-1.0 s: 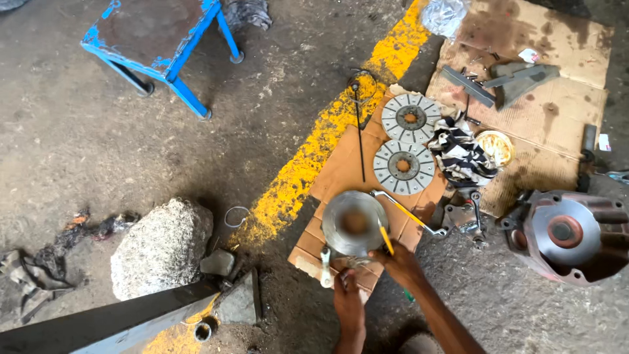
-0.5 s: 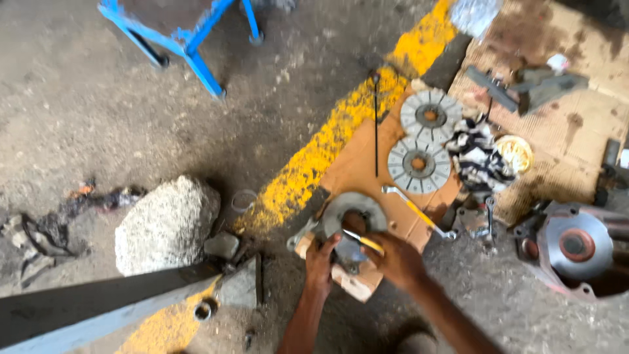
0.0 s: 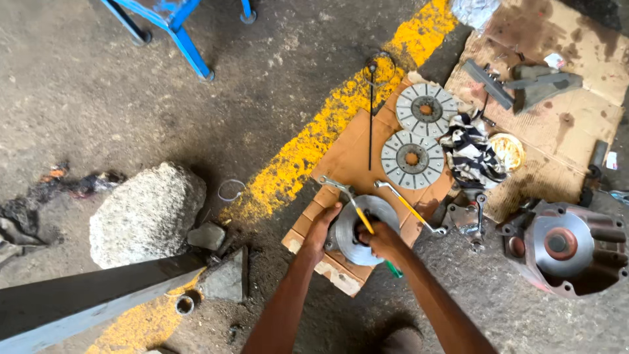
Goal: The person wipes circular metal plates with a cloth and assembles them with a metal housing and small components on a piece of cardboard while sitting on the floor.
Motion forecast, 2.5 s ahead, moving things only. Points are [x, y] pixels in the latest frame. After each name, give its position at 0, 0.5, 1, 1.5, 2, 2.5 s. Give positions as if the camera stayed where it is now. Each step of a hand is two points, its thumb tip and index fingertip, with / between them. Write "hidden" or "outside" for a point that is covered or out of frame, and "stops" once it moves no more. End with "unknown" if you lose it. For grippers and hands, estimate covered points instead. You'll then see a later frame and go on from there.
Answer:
round steel plate assembly with linkage: [366, 230] [366, 226] [367, 227] [360, 213] [353, 215] [354, 216]
yellow screwdriver with green handle: [372, 233] [371, 226] [378, 235] [375, 218] [361, 219] [378, 247]
left hand: [339, 204]/[341, 205] [345, 210]/[342, 204] [350, 211]/[344, 205] [341, 227]/[341, 216] [336, 224]/[327, 215] [337, 222]/[330, 214]
right hand: [361, 236]/[359, 236] [357, 236]/[358, 232] [361, 246]/[361, 235] [356, 224]/[356, 219] [343, 220]/[341, 214] [372, 244]/[365, 235]

